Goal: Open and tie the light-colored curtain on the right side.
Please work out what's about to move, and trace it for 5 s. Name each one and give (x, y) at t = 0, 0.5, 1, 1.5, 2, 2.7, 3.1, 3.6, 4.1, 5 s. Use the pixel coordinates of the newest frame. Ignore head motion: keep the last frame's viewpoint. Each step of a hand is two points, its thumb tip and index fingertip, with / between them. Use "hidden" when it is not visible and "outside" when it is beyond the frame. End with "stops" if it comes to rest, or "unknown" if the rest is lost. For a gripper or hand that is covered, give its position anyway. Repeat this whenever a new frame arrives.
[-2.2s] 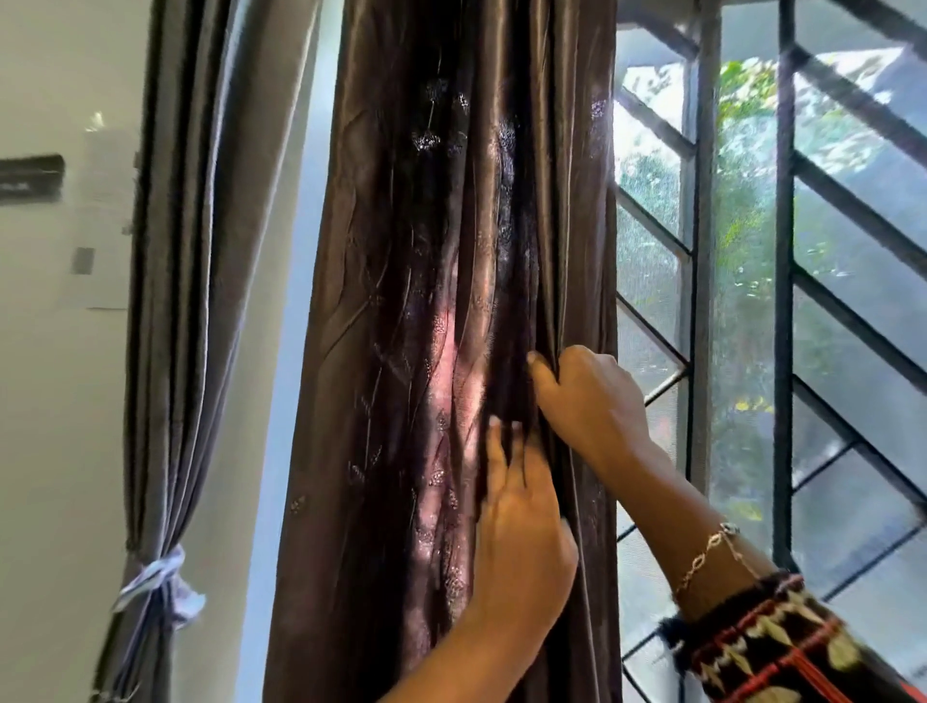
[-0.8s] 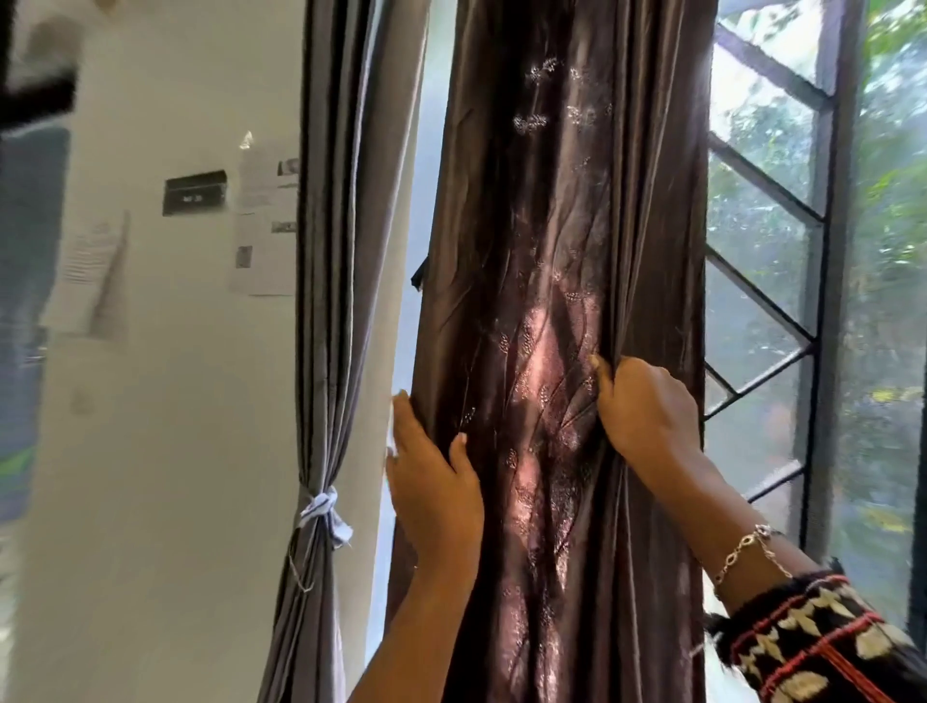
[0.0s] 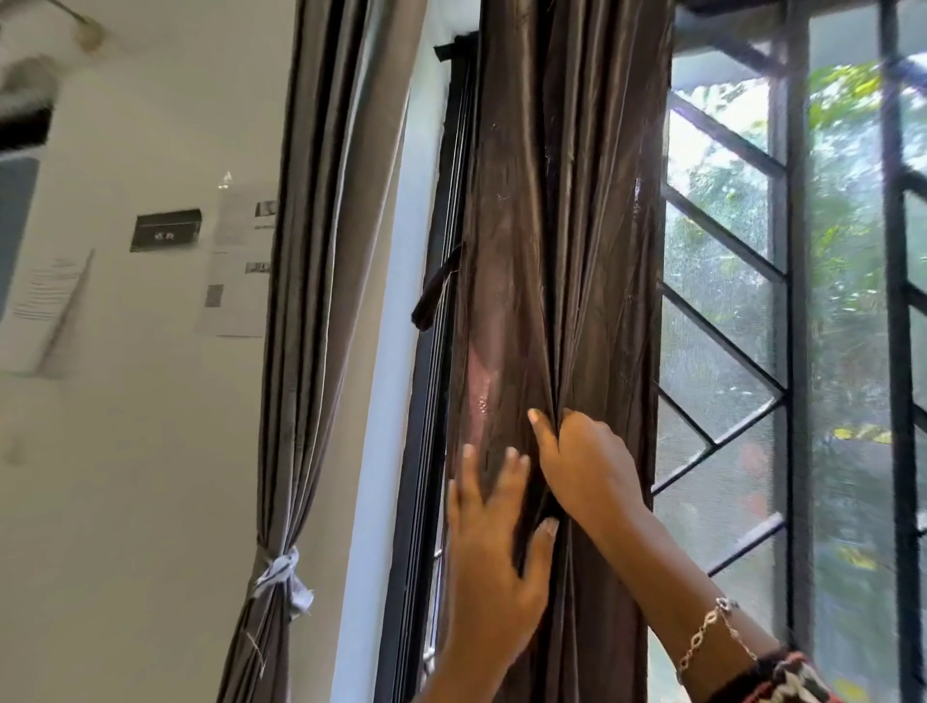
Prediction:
dark brown curtain: (558, 362) (552, 323) (555, 319) (549, 305) (529, 303) (517, 305) (501, 311) (481, 316) (485, 321) (489, 310)
dark brown fabric tieback: (435, 290) (436, 294) (448, 278) (504, 266) (471, 273) (436, 275) (436, 275) (436, 275) (512, 313) (496, 260)
left hand: (547, 508)/(520, 442) (467, 306)/(442, 300) (482, 259)/(500, 261) (546, 269)/(528, 242) (521, 281)/(525, 248) (516, 278)/(515, 244) (518, 279)/(524, 253) (515, 284)/(519, 257) (517, 282)/(531, 270) (508, 271)/(506, 228)
right hand: (530, 401)/(545, 447) (536, 405)/(547, 448) (532, 405)/(539, 426) (511, 406)/(511, 414) (490, 365)/(523, 399) (543, 268)/(544, 277) (538, 292)/(547, 265) (522, 303)/(509, 292) (542, 307)/(538, 286) (532, 278)/(524, 224)

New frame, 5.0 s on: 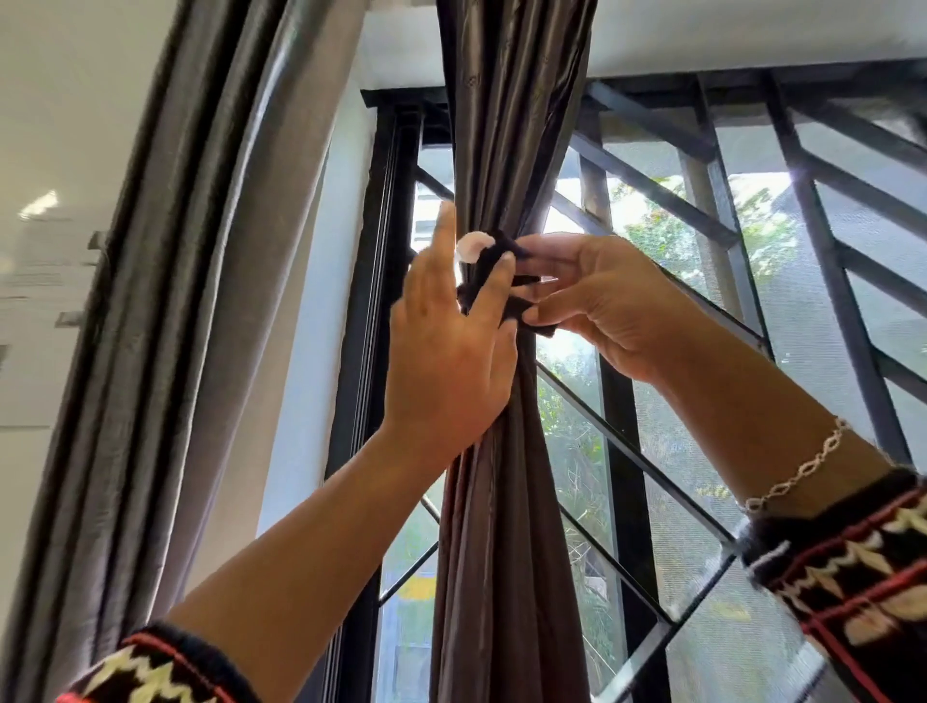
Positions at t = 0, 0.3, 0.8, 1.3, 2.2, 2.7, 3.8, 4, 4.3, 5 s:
dark brown curtain: (510, 406) (510, 406) (510, 406) (510, 406) (510, 406) (510, 406) (608, 223) (674, 197) (790, 178) (706, 339)
dark brown fabric tieback: (510, 290) (520, 298) (538, 267) (502, 271) (510, 271) (522, 274) (602, 249) (602, 249) (602, 249) (684, 247)
left hand: (499, 317)/(495, 259) (499, 251)/(504, 232) (514, 256)/(513, 255) (487, 252)/(494, 249) (503, 245)/(496, 240) (473, 235)/(467, 256) (607, 174)/(599, 129) (679, 137)/(664, 104) (801, 107)/(766, 95) (716, 252)/(659, 188)
right hand: (532, 329)/(512, 259) (561, 330)/(516, 265) (579, 233)/(551, 224) (530, 262)/(508, 239) (525, 301)/(515, 264) (580, 298)/(580, 278) (601, 11)/(590, 4) outside outside (661, 178)/(667, 115)

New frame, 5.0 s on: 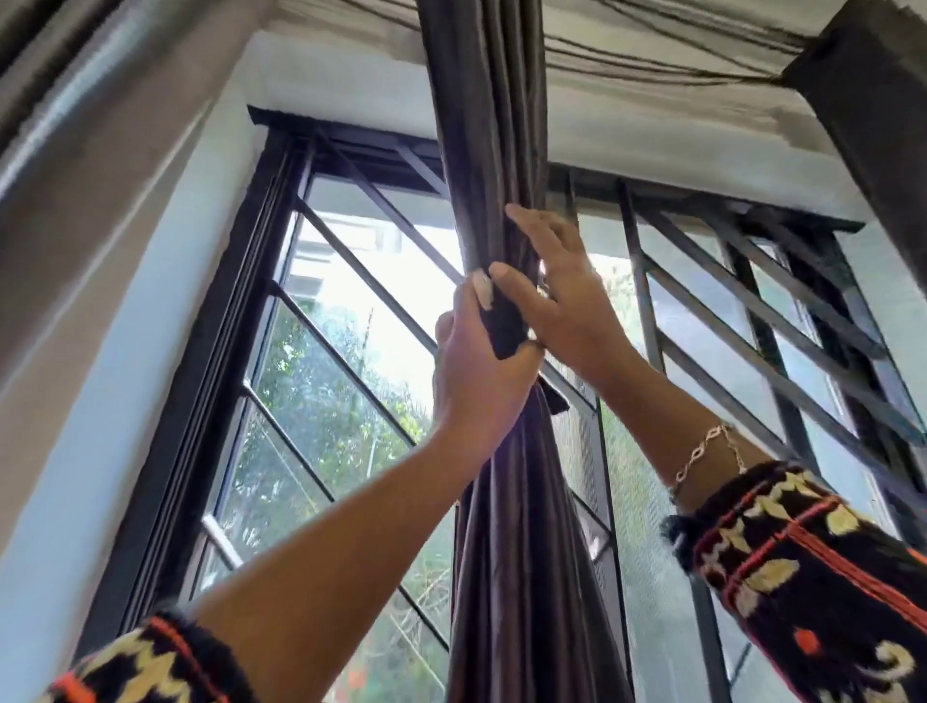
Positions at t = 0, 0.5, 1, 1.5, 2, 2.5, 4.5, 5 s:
dark brown curtain: (519, 420) (491, 499) (630, 115) stops
dark brown fabric tieback: (507, 330) (547, 367) (547, 367) (547, 367) hidden hidden hidden hidden
dark brown curtain: (876, 116) (876, 116) (876, 116) (876, 116) (876, 116) (876, 116) (891, 319) outside
left hand: (536, 338)/(495, 272) (524, 520)/(438, 428) outside outside outside outside (475, 270)/(442, 249) (749, 175)/(635, 185)
right hand: (495, 263)/(507, 208) (569, 454)/(579, 391) outside/(672, 667) outside outside outside (807, 276)/(839, 242) outside

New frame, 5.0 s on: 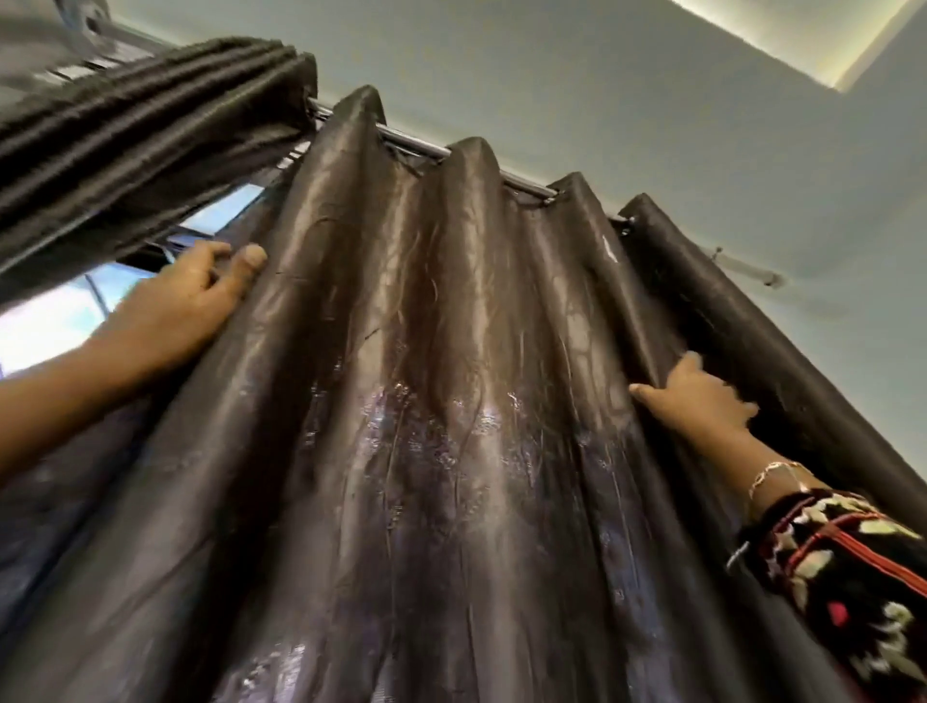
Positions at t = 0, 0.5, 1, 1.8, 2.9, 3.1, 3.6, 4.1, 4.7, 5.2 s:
dark brown curtain: (463, 420) (368, 430) (472, 466) (744, 513) (811, 540) (793, 526) (797, 526) (708, 501) (719, 504) (720, 537)
left hand: (274, 239)/(253, 262) (310, 282)/(252, 204) (442, 388)/(405, 294) (591, 415)/(539, 340) (710, 438)/(639, 395) (614, 397)/(563, 350) (591, 393)/(513, 356) (591, 394)/(480, 340) (459, 405)/(393, 375) (544, 426)/(473, 400)
right hand: (644, 393)/(691, 370) (410, 315)/(414, 317) (551, 331)/(554, 322) (737, 397)/(724, 391) (650, 355)/(646, 348) (704, 372)/(693, 359) (770, 382)/(778, 379) (553, 323)/(580, 329) (720, 371)/(718, 370) (547, 301)/(572, 321)

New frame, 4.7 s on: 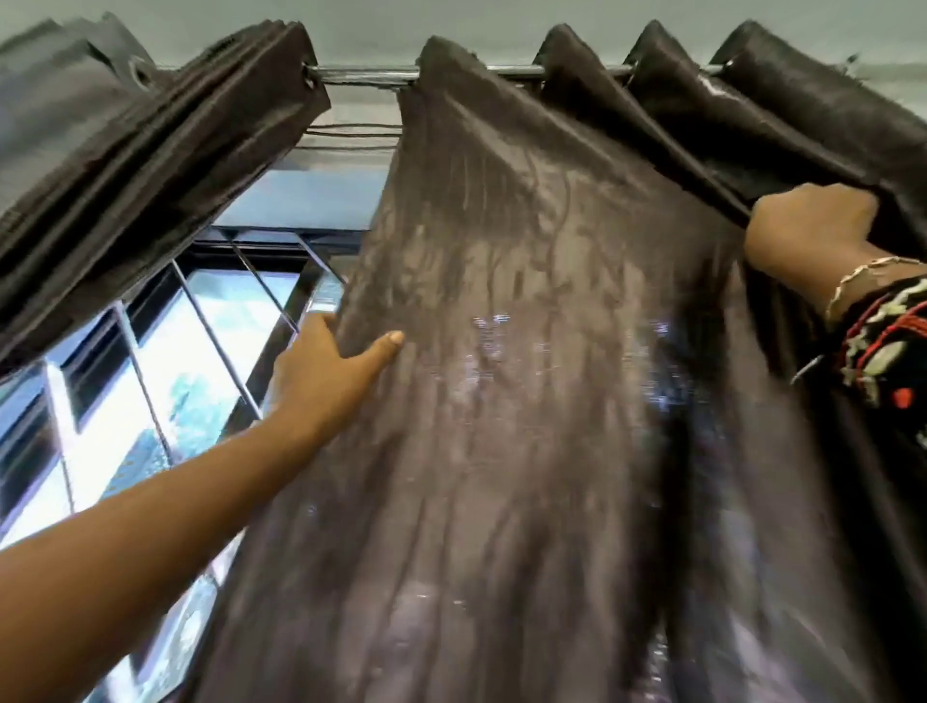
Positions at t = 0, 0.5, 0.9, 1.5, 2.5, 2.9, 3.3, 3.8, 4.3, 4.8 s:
dark brown curtain: (565, 377) (557, 397) (552, 416) (880, 399) outside outside outside outside outside outside
left hand: (401, 327)/(347, 310) (482, 333)/(430, 320) (489, 379)/(432, 341) (878, 324)/(736, 292) (917, 426)/(802, 395) (857, 645)/(795, 631) outside outside outside outside
right hand: (785, 227)/(789, 228) (484, 196)/(541, 212) (492, 275)/(500, 262) (925, 251)/(920, 237) outside outside outside unknown

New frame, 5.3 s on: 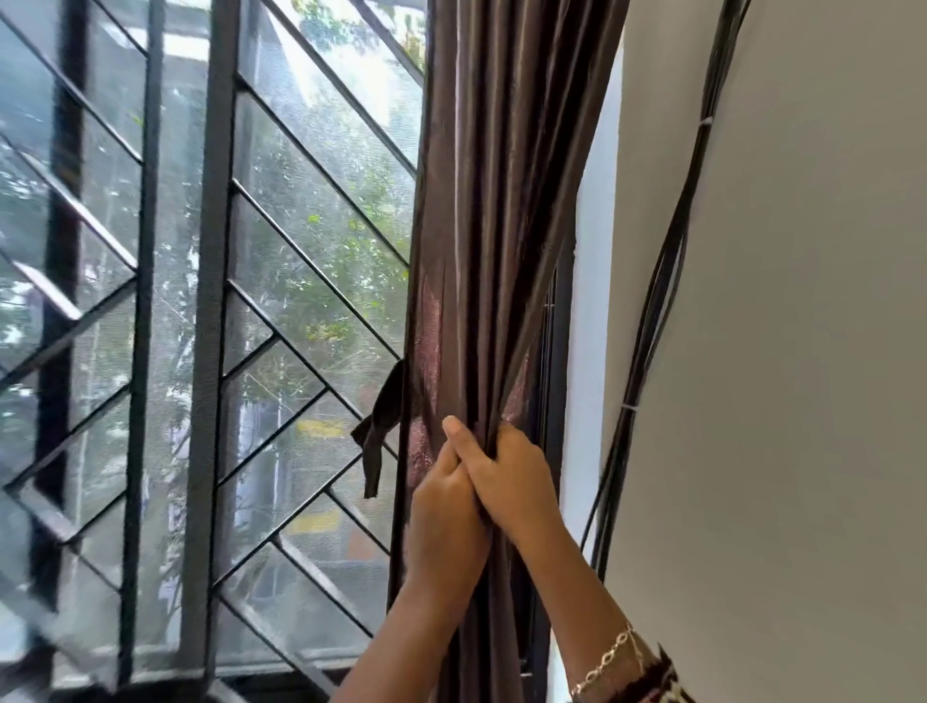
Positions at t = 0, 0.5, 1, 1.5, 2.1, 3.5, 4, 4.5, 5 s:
dark brown curtain: (485, 362) (484, 365) (492, 376) (487, 381) (479, 372) (451, 377) (443, 371) (457, 366) (460, 375)
dark brown fabric tieback: (381, 420) (381, 420) (364, 395) (355, 435) (374, 422) (374, 422) (473, 369) (472, 366) (447, 362)
left hand: (490, 467)/(490, 443) (415, 444)/(411, 440) (422, 383)/(401, 360) (418, 383)/(478, 394) (437, 396)/(457, 395) (468, 387)/(475, 394) (457, 385)/(471, 392) (462, 398)/(431, 352) (455, 413)/(467, 353)
right hand: (443, 414)/(461, 442) (486, 436)/(492, 469) (510, 443)/(506, 443) (483, 441)/(492, 390) (475, 431)/(481, 395) (474, 438)/(461, 414) (474, 388)/(470, 353) (526, 368)/(505, 355) (475, 360)/(476, 354)

